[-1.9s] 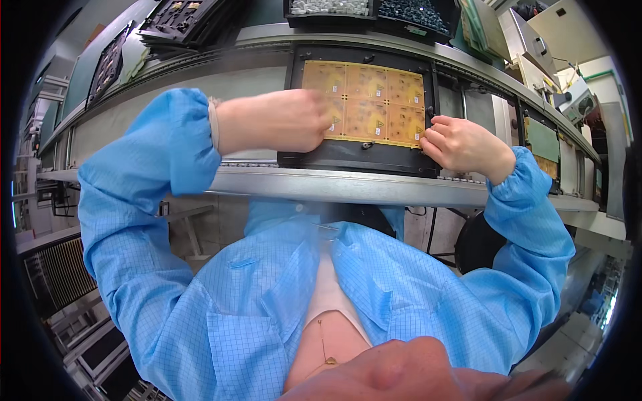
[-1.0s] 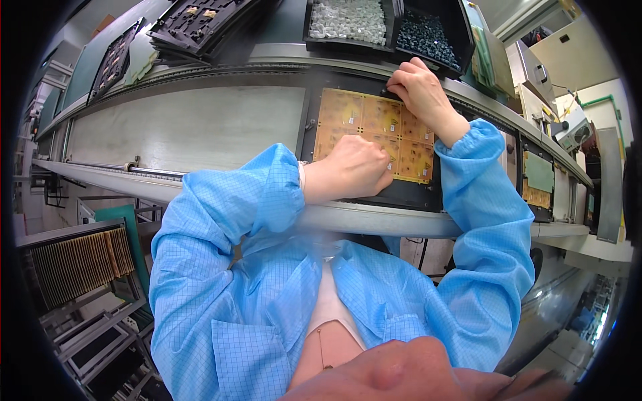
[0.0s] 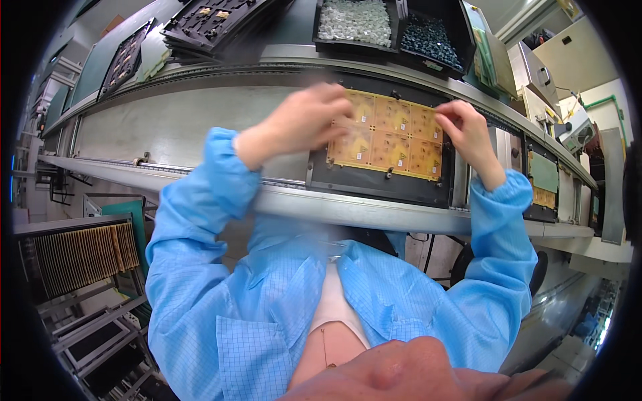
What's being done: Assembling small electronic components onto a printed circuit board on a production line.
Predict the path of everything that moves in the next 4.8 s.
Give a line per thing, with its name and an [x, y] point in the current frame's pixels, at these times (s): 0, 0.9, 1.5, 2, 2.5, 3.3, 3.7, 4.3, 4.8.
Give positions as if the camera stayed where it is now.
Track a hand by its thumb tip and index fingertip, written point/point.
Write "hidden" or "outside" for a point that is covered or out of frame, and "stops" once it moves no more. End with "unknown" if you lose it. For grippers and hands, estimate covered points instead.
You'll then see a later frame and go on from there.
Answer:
left hand: [342, 130]/[348, 114] [328, 125]/[310, 122] [389, 156]/[398, 120] [393, 143]/[402, 117] [391, 140]/[400, 117] [331, 101]/[326, 91] [312, 133]/[298, 116] [321, 138]/[318, 125] [322, 174]/[310, 165]
right hand: [438, 119]/[440, 110] [437, 142]/[446, 139] [433, 144]/[440, 136] [432, 133]/[430, 121] [414, 144]/[411, 130] [417, 146]/[424, 135] [429, 138]/[433, 125] [400, 97]/[393, 87] [386, 185]/[393, 179]

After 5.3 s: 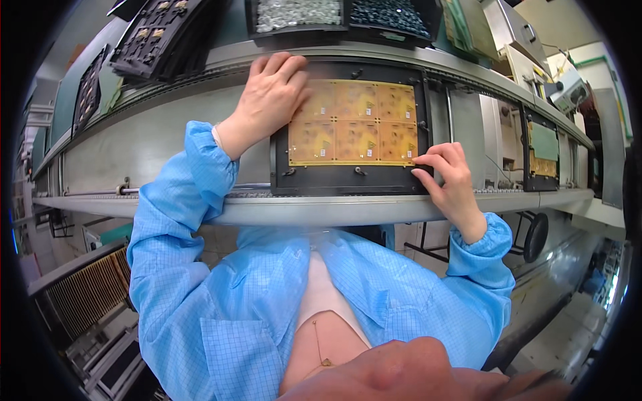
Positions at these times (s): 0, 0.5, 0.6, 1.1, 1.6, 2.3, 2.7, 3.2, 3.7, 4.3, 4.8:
yellow circuit board panel: [355, 121] [363, 121] [367, 120] [243, 48] [164, 84] [121, 145] [124, 130] [196, 58] [223, 51] [247, 38] [330, 86]
black board carrier tray: [353, 125] [353, 125] [353, 125] [361, 125] [445, 137] [410, 330] [438, 311] [386, 100] [365, 115] [337, 119] [336, 131]
left hand: [306, 93]/[306, 77] [330, 87]/[317, 73] [333, 80]/[317, 72] [134, 59]/[131, 61] [100, 109]/[102, 109] [86, 141]/[88, 137] [85, 133]/[89, 129] [134, 88]/[135, 90] [159, 72]/[160, 74] [174, 43]/[176, 45] [290, 31]/[283, 36]
right hand: [421, 167]/[426, 162] [421, 171]/[431, 164] [424, 168]/[436, 154] [416, 145]/[411, 136] [503, 170]/[511, 150] [493, 306]/[494, 302] [519, 295]/[528, 288] [452, 113]/[448, 106] [431, 123]/[426, 119] [421, 114]/[413, 111] [438, 97]/[421, 101]

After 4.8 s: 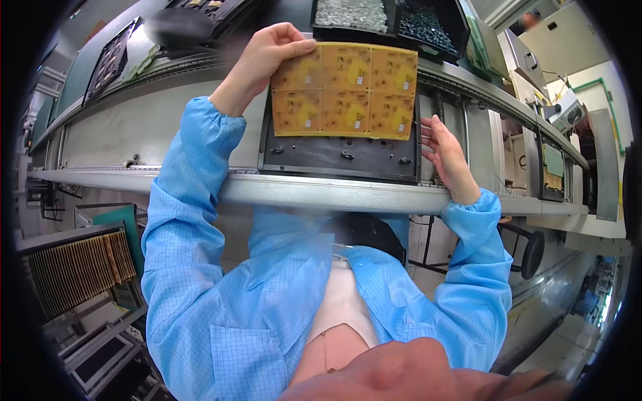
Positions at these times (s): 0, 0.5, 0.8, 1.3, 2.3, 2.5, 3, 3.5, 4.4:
yellow circuit board panel: [345, 92] [352, 112] [351, 122] [360, 107] [369, 111] stops
left hand: [313, 43]/[305, 47] [327, 69]/[314, 66] [318, 90]/[313, 79] [306, 126]/[306, 106] [301, 149]/[299, 135] [299, 143]/[301, 137] [295, 140]/[296, 134] [374, 166]/[357, 148] [384, 150]/[379, 111]
right hand: [434, 116]/[417, 121] [422, 128]/[422, 116] [396, 149]/[411, 119] [415, 136]/[416, 119] [442, 176]/[435, 152] [441, 165]/[436, 152] [433, 156]/[423, 147] [429, 105]/[429, 97] [421, 91]/[428, 88]

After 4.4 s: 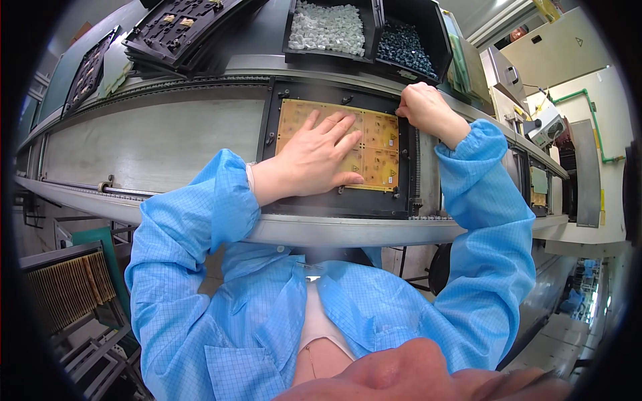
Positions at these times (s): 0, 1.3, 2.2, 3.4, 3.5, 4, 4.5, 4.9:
left hand: [359, 180]/[354, 138] [375, 176]/[378, 142] [293, 122]/[288, 114] [344, 201]/[355, 184] [341, 203]/[349, 189] [293, 193]/[299, 175] [298, 200]/[304, 178] [344, 207]/[357, 183]
right hand: [399, 111]/[407, 107] [395, 124]/[401, 119] [406, 123]/[410, 119] [402, 204]/[409, 192] [400, 202]/[411, 193] [407, 162]/[412, 155] [378, 121]/[383, 115] [372, 116]/[383, 115]

